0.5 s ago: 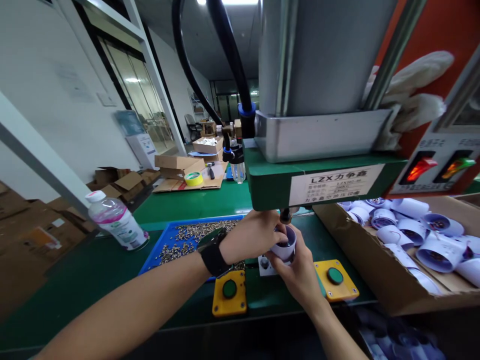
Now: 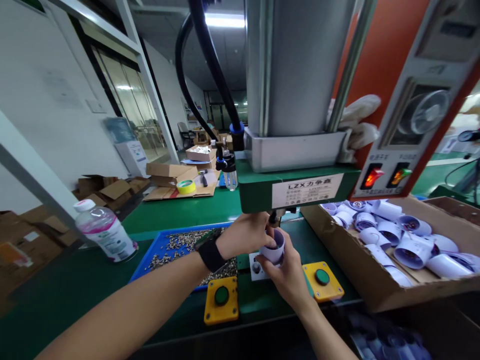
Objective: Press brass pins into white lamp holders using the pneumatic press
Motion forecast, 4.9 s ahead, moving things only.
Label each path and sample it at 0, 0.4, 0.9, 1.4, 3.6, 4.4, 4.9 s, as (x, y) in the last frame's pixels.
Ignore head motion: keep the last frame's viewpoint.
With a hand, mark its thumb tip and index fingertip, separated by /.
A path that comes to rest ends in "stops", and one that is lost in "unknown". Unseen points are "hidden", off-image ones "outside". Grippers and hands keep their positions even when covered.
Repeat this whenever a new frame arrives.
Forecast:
white lamp holder: hidden hidden hidden hidden (426, 180) (271, 242) (272, 241)
left hand: (274, 244)/(271, 239) (237, 268)/(241, 258) (224, 307)/(233, 291) (231, 262)/(233, 269) (229, 253)/(236, 257) (231, 256)/(234, 259) unknown
right hand: (261, 256)/(269, 229) (302, 268)/(301, 254) (321, 290)/(318, 279) (320, 280)/(317, 270) (385, 179)/(393, 169) (268, 257)/(270, 225) (321, 284)/(317, 269)

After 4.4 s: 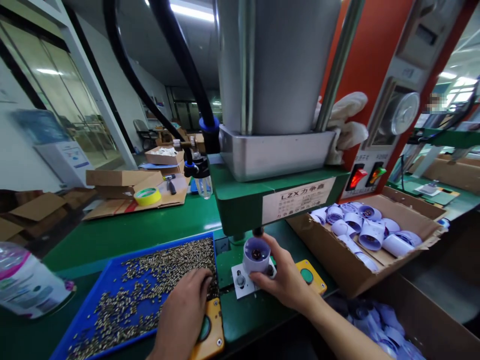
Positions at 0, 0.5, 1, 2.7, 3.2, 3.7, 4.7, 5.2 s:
white lamp holder: (257, 256) (258, 255) (258, 255) (258, 255) (258, 255) (258, 255) (356, 311) hidden
right hand: (253, 272)/(253, 235) (307, 288)/(302, 273) (261, 274)/(272, 235) (285, 266)/(284, 253) (303, 284)/(298, 275) (300, 283)/(297, 272) (344, 305)/(360, 291) (410, 254)/(423, 249)

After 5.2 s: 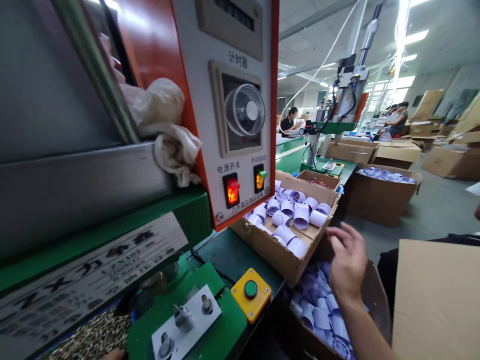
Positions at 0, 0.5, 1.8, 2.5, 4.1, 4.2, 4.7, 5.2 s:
white lamp holder: (284, 235) (281, 235) (166, 322) (172, 320) (177, 329) (176, 329) (177, 329) (181, 332)
right hand: (327, 237)/(334, 227) (275, 240)/(276, 236) (150, 354)/(155, 305) outside/(163, 315) (212, 334)/(212, 286) (180, 354)/(186, 285) (168, 359)/(166, 304) outside/(172, 307)

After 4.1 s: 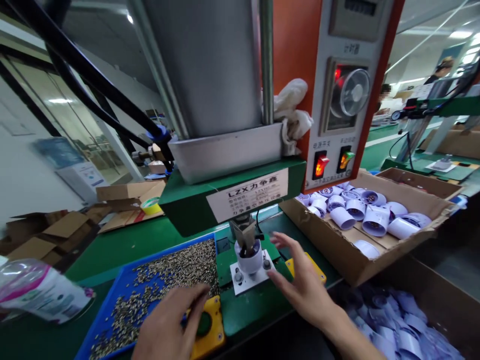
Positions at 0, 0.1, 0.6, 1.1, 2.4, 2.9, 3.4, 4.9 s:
white lamp holder: (249, 257) (249, 257) (249, 257) (251, 261) (249, 257) (249, 257) (249, 257) (409, 324)
left hand: (208, 292)/(211, 286) (210, 275)/(215, 269) (240, 246)/(239, 248) (245, 254)/(248, 252) unknown
right hand: (272, 272)/(274, 240) (251, 272)/(256, 233) (244, 272)/(243, 240) (244, 275)/(246, 244) (304, 281)/(296, 274) (305, 280)/(298, 275) (268, 266)/(273, 233) (429, 293)/(429, 295)

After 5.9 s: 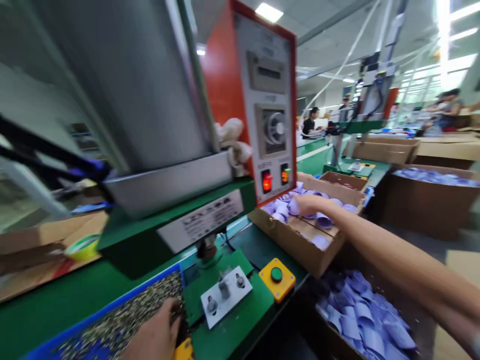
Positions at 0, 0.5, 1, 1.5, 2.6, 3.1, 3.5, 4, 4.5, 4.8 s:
white lamp holder: (295, 206) (225, 264) (222, 278) (223, 274) (220, 283) (222, 286) (222, 286) (218, 283) stops
left hand: (172, 317)/(179, 315) (175, 328)/(180, 336) (173, 329)/(184, 327) (173, 326)/(186, 321) unknown
right hand: (287, 198)/(291, 198) (220, 269)/(218, 254) (216, 290)/(204, 265) (215, 286)/(209, 263) (229, 299)/(220, 256) (281, 294)/(271, 284) (269, 287)/(259, 276) (213, 301)/(213, 264) (215, 302)/(214, 265) (216, 303)/(220, 255)

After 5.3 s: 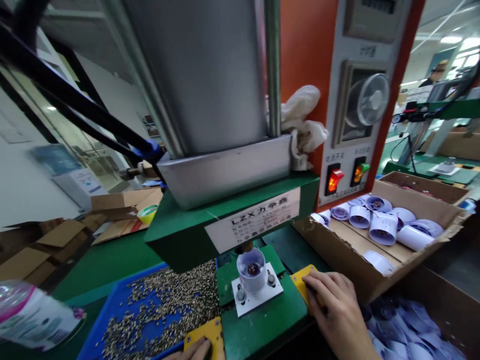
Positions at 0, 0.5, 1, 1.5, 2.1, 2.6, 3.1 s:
white lamp holder: (252, 271) (252, 271) (252, 271) (257, 261) (276, 321) (284, 314) (313, 290)
right hand: (310, 290)/(304, 283) (310, 293)/(307, 288) (311, 292)/(311, 276) (243, 275)/(254, 234) (265, 333)/(280, 278) (274, 332)/(286, 276) (299, 301)/(318, 267)

